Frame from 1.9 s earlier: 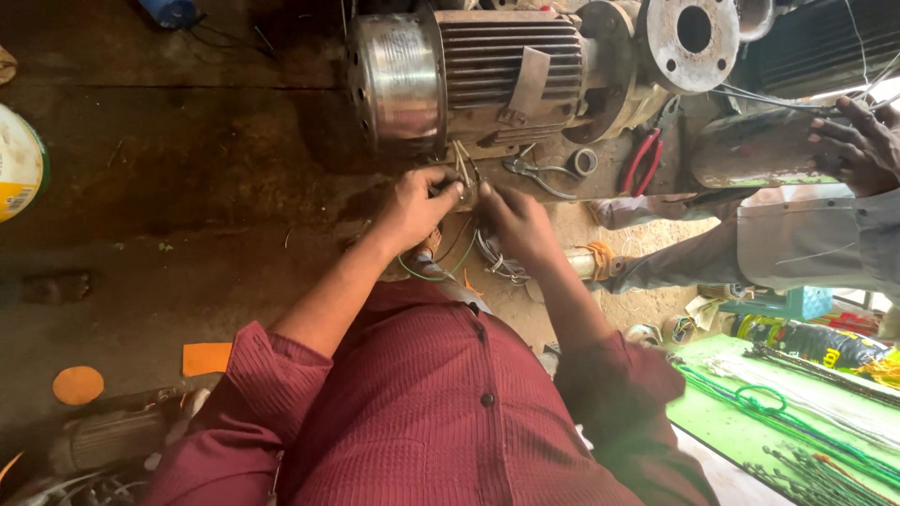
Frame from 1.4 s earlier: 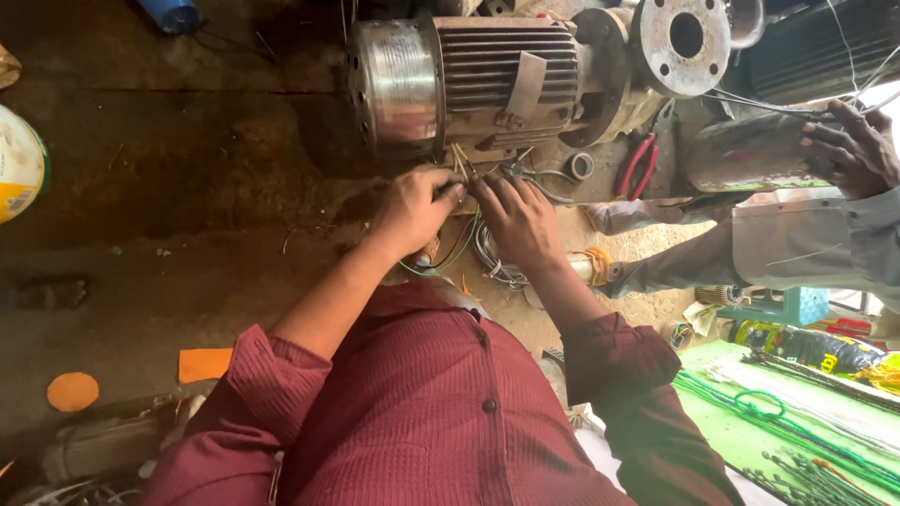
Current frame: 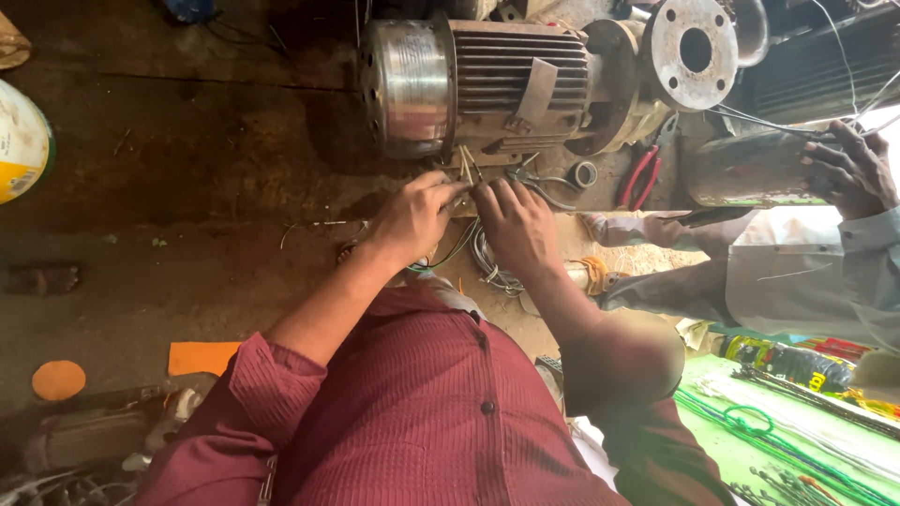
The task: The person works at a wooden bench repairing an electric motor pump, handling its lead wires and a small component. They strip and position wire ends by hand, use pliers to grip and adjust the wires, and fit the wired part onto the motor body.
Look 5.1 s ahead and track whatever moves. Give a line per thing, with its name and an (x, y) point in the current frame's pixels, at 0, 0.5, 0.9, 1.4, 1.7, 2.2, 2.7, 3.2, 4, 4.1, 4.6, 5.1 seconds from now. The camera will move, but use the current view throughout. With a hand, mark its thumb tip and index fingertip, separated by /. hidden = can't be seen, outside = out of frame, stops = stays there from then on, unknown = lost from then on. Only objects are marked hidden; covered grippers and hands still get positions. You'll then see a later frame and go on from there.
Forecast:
right hand: (478, 205)/(480, 188) (490, 207)/(494, 188) (483, 210)/(483, 197) (481, 196)/(482, 196) (498, 192)/(504, 182) (490, 196)/(477, 215) (478, 198)/(480, 195) (485, 198)/(490, 190) (476, 199)/(484, 193) (479, 197)/(481, 200) (489, 190)/(487, 193) (480, 207)/(487, 194)

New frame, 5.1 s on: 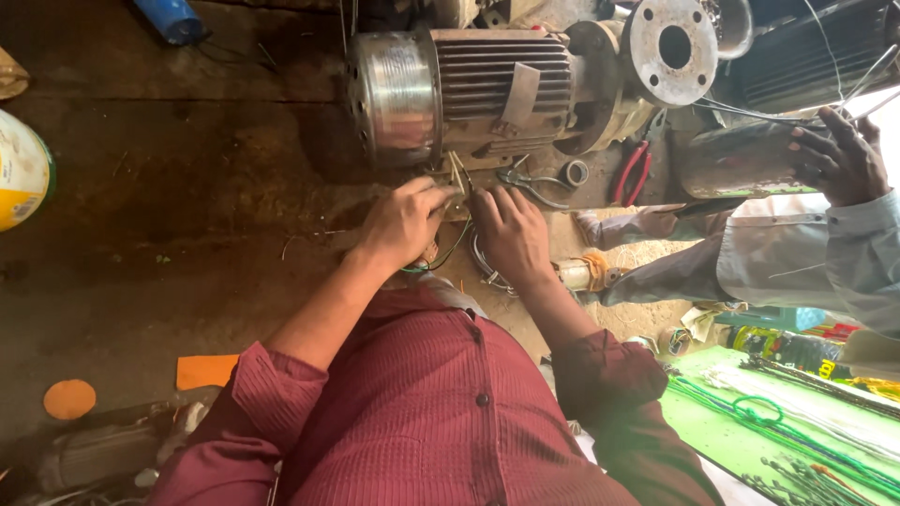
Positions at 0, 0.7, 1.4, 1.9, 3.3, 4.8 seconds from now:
red-handled pliers: (637, 163) (637, 163) (637, 163) (637, 163) (637, 163) (462, 206)
left hand: (442, 208)/(456, 191) (438, 205)/(456, 187) (438, 204)/(455, 187) (442, 204)/(458, 188) (454, 202)/(466, 204) (455, 207)/(446, 206)
right hand: (472, 208)/(477, 196) (476, 193)/(467, 203) (480, 201)/(480, 197) (478, 199)/(468, 217) (628, 160)/(660, 154) (485, 228)/(480, 235)

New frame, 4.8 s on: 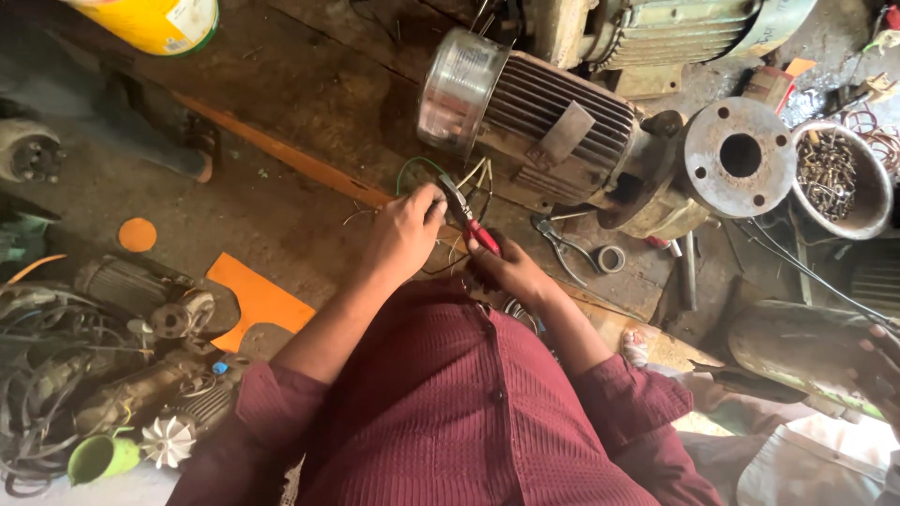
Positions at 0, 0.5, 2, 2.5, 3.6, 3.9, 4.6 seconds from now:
red-handled pliers: (471, 225) (473, 224) (460, 268) (468, 252) (652, 270) (652, 265) (630, 285)
black tape roll: (609, 260) (609, 260) (609, 260) (609, 260) (609, 260) (615, 256) (479, 210)
left hand: (445, 203)/(439, 199) (469, 228)/(466, 222) (476, 179)/(481, 193) (473, 178)/(477, 191) (454, 188)/(443, 182) (444, 189)/(446, 177) (443, 193)/(434, 181)
right hand: (467, 242)/(466, 251) (462, 242)/(473, 229) (442, 288)/(458, 283) (453, 295)/(482, 262) (608, 281)/(625, 262) (609, 260)/(617, 256) (454, 188)/(447, 188)

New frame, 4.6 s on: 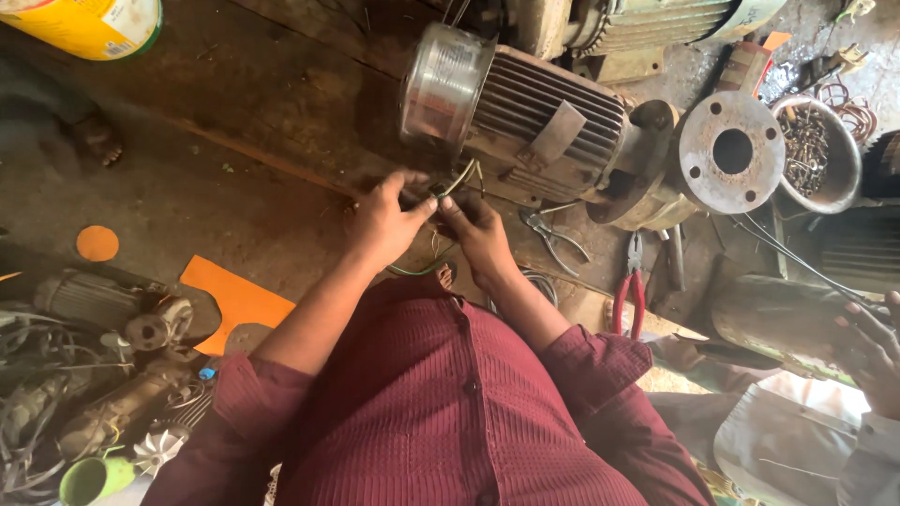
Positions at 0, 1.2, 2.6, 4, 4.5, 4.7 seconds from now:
black tape roll: (468, 211) (451, 209) (430, 185) (429, 203) (432, 179) (428, 189)
bunch of motor lead wires: (458, 186) (460, 180) (442, 196) stops
left hand: (433, 201)/(422, 187) (431, 197)/(426, 187) (430, 203)/(426, 179) (443, 227)/(425, 172) (440, 205)/(419, 156) (431, 209)/(429, 168)
right hand: (444, 195)/(436, 193) (453, 211)/(467, 182) (454, 201)/(442, 173) (453, 199)/(448, 182) stops

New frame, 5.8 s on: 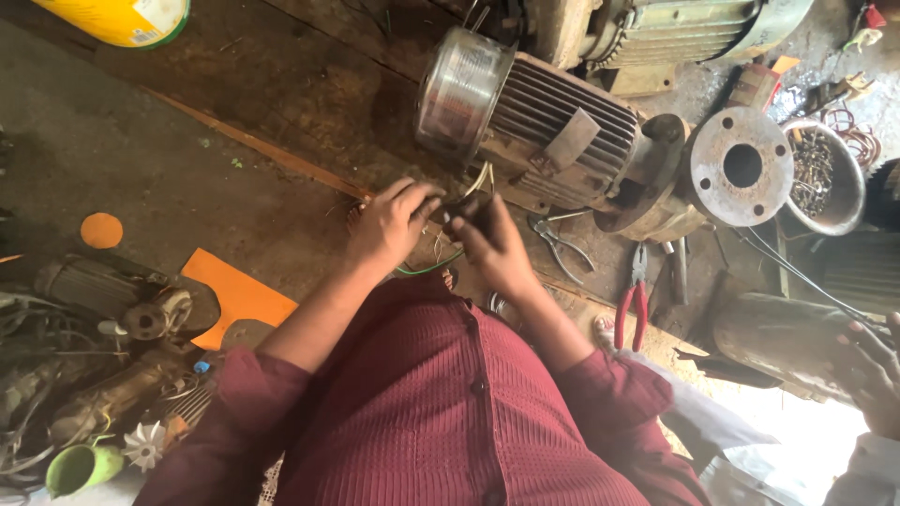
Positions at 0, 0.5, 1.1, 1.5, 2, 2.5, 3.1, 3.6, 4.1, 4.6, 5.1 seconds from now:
black tape roll: (453, 214) (436, 194) (458, 175) (475, 208) (448, 192) (457, 173) (445, 212) (447, 181) (446, 195) (441, 205) (435, 177)
bunch of motor lead wires: (477, 187) (480, 186) (462, 196) (481, 184) (478, 184) (463, 195) (474, 186) (465, 198) (465, 208) (463, 202) (462, 199)
left hand: (434, 204)/(437, 187) (452, 193)/(446, 200) (456, 191)/(439, 189) (456, 200)/(444, 192) (461, 193)/(447, 191) (439, 204)/(438, 186) (459, 236)/(447, 184) (453, 214)/(460, 168) (434, 154)/(439, 173) (451, 229)/(444, 188) (458, 212)/(442, 168)
right hand: (455, 223)/(464, 206) (454, 221)/(468, 214) (473, 193)/(480, 181) (469, 211)/(487, 195) (486, 193)/(490, 174) (481, 209)/(473, 162) (474, 204)/(463, 183) (473, 201)/(471, 178) (464, 206)/(453, 181) (464, 203)/(461, 186) (463, 197)/(462, 184)

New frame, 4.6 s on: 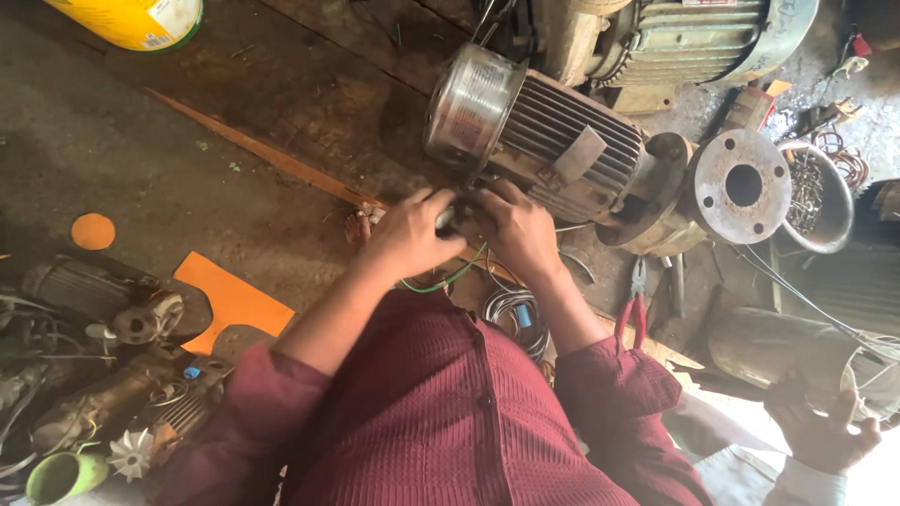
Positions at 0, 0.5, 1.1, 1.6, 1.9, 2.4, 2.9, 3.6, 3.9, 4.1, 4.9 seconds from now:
black tape roll: (449, 216) (445, 189) (451, 208) (443, 202) (468, 203) (470, 219) (456, 201) (465, 206) (459, 211) (452, 222) (457, 210)
bunch of motor lead wires: (471, 214) (470, 211) (477, 200) (489, 198) (475, 214) (486, 198) (487, 198) (468, 222) (480, 223) stops
left hand: (458, 240)/(451, 199) (466, 224)/(452, 180) (447, 182)/(421, 229) (458, 206)/(442, 222) (456, 215)/(456, 200) (460, 204)/(449, 192) (469, 201)/(457, 202) (455, 229)/(452, 192) (469, 225)/(457, 177) (466, 237)/(450, 196) (470, 243)/(473, 204)
right hand: (471, 215)/(469, 198) (471, 209)/(470, 196) (466, 221)/(463, 202) (451, 238)/(469, 222) (482, 214)/(491, 195) (470, 228)/(485, 215) (476, 217)/(493, 210) (481, 218)/(470, 190) (485, 213)/(473, 191) (486, 221)/(473, 200) (484, 217)/(477, 198)

